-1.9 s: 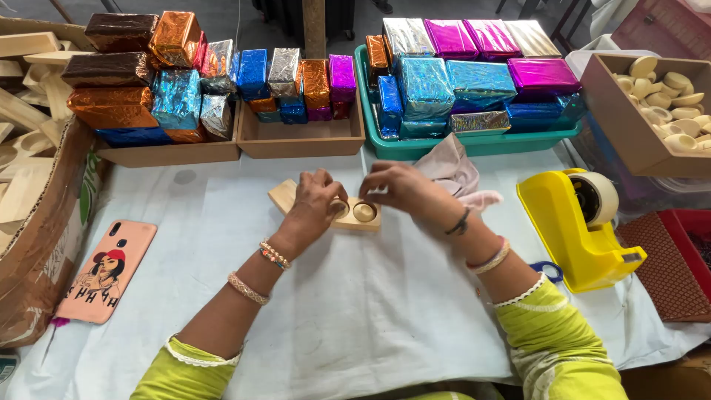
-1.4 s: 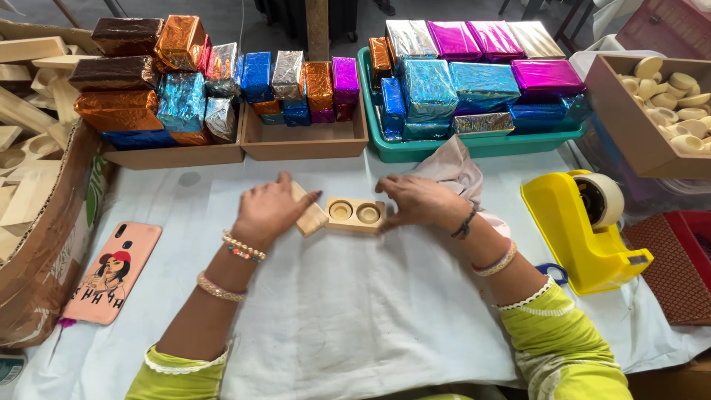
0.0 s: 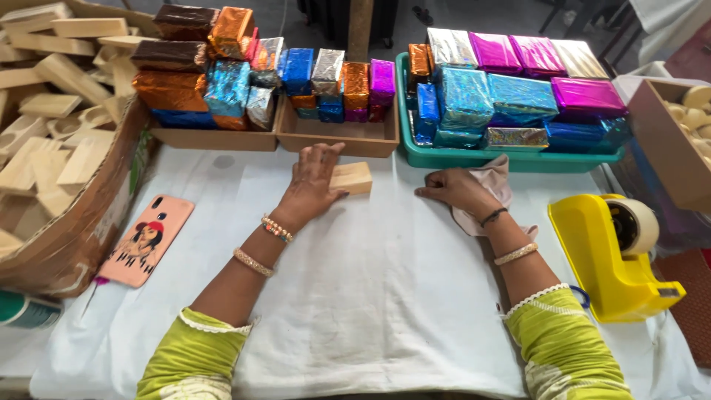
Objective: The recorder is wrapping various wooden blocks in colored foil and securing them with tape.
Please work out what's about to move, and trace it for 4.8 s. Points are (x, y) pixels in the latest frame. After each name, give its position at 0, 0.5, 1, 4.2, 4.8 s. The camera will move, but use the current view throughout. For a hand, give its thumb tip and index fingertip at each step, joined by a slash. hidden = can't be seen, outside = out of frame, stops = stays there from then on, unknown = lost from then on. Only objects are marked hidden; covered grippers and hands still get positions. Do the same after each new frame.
flat wooden block lid: (349, 174) (335, 163) stops
wooden block base with two round holes: (352, 188) (336, 178) stops
left hand: (346, 195)/(342, 147) (314, 243)/(309, 208) outside outside outside
right hand: (415, 193)/(440, 197) (413, 191)/(440, 199) (423, 184)/(432, 183) (336, 257)/(333, 248) (309, 368)/(301, 357)

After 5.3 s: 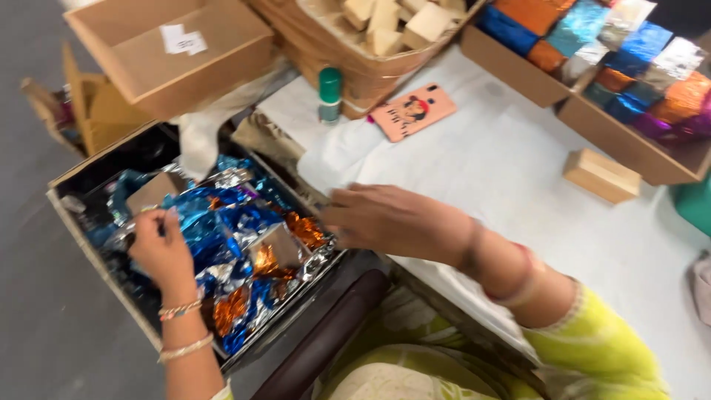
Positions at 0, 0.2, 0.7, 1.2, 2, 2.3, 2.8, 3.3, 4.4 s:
blue foil sheet with silver back: (242, 222) (242, 222) (242, 222) (234, 242) (243, 216) (264, 186) (415, 164) (615, 211) (639, 191)
crumpled light blue foil sheet: (191, 222) (196, 218) (211, 218) (188, 230) (191, 225) (191, 225) (191, 225) (191, 225) hidden
left hand: (174, 210)/(168, 216) (179, 213)/(173, 219) (178, 209)/(174, 213) (217, 223)/(233, 207) (242, 268)/(227, 223) (236, 263)/(229, 225) (240, 235)/(215, 217) (271, 225)/(261, 211) (291, 224)/(286, 209)
right hand: (340, 243)/(337, 229) (285, 227)/(271, 209) (277, 238)/(262, 234) (270, 225)/(262, 224) (275, 193)/(268, 185) (304, 157)/(303, 146) (462, 140)/(464, 137) (660, 219)/(667, 215) (694, 221)/outside

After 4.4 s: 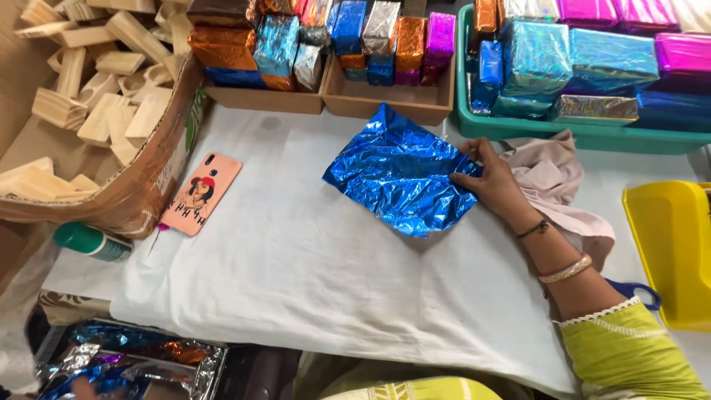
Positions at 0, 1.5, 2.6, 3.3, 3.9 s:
blue foil sheet with silver back: (402, 172) (414, 212) (396, 212) (418, 231) (416, 223)
left hand: (104, 373)/(92, 361) (425, 216)/(421, 188) (410, 200)/(398, 179) (420, 183)/(420, 161) (403, 160)/(400, 152)
right hand: (451, 178)/(462, 152) (457, 229)/(458, 183) (470, 203)/(464, 195) (469, 176)/(472, 168) (479, 177)/(488, 163)

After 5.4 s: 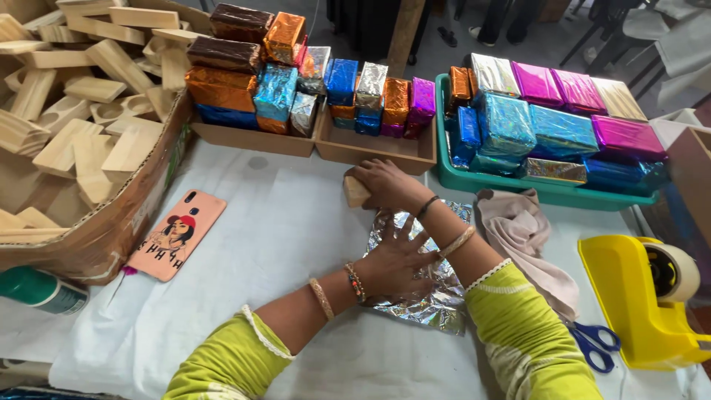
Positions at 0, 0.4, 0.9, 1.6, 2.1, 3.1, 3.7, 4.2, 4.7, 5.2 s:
flat wooden block lid: (359, 187) (393, 168) (428, 211) (425, 221) (427, 224) (440, 230) (440, 230) (440, 230) (443, 236) hidden
wooden block base with two round holes: (357, 200) (383, 185) (430, 224) (422, 236) (421, 239) (423, 243) (423, 243) (423, 243) (428, 246) hidden
blue foil sheet with silver back: (417, 267) (412, 257) (410, 247) (410, 246) (412, 247) (414, 249) (410, 258) (412, 254) (415, 255) (422, 237)
left hand: (433, 285)/(446, 253) (427, 268)/(433, 230) (381, 207)/(392, 199) (400, 222)/(392, 207) (384, 201)/(377, 167) (383, 197)/(382, 195) (374, 231)/(379, 214) (368, 203)/(372, 200) (396, 250)/(405, 235) (400, 244)/(411, 237)
right hand: (363, 207)/(348, 173) (389, 197)/(381, 145) (431, 235)/(443, 206) (426, 250)/(422, 211) (426, 253)/(422, 213) (443, 214)/(456, 180) (432, 254)/(436, 243) (427, 245)/(431, 240) (445, 241)/(445, 230) (461, 237)/(462, 228)

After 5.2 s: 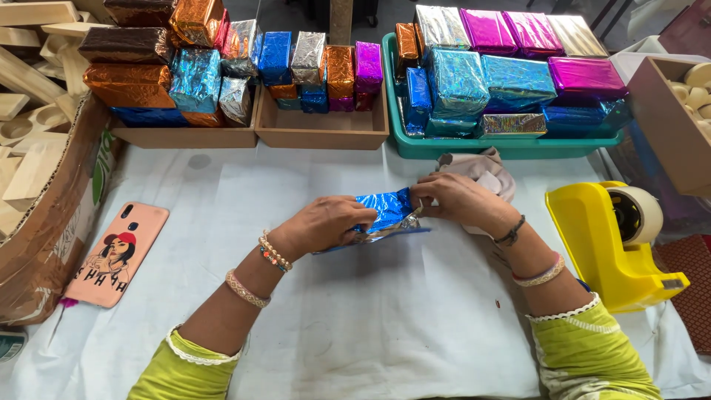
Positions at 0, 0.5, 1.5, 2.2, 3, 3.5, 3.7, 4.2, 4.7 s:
blue foil sheet with silver back: (378, 220) (375, 240) (371, 242) stops
left hand: (356, 231)/(365, 222) (357, 238)/(361, 230) (352, 231)/(350, 233) (352, 235)/(362, 198) (348, 231)/(356, 198) (324, 201)/(319, 193) (320, 238)/(314, 228) (328, 237)/(324, 226) (336, 226)/(323, 220)
right hand: (420, 214)/(419, 204) (415, 196)/(405, 186) (380, 231)/(375, 214) (397, 226)/(398, 217) (372, 231)/(366, 212) stops

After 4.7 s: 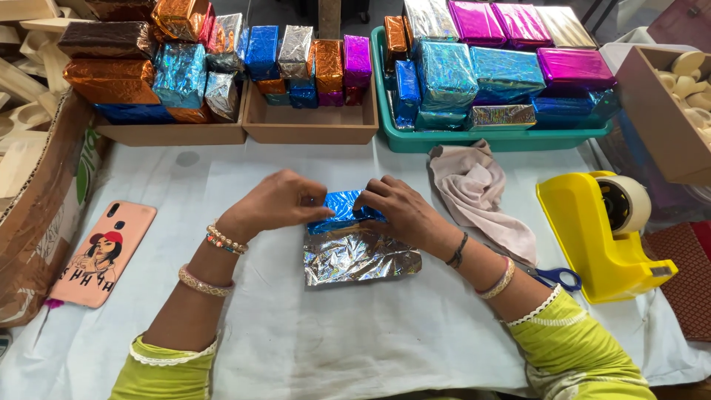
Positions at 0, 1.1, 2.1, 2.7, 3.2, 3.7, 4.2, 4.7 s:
left hand: (327, 222)/(314, 217) (341, 233)/(348, 204) (341, 229)/(347, 200) (354, 230)/(352, 192) (354, 231)/(354, 193) (350, 231)/(352, 192) (337, 233)/(340, 191) (342, 204)/(341, 180)

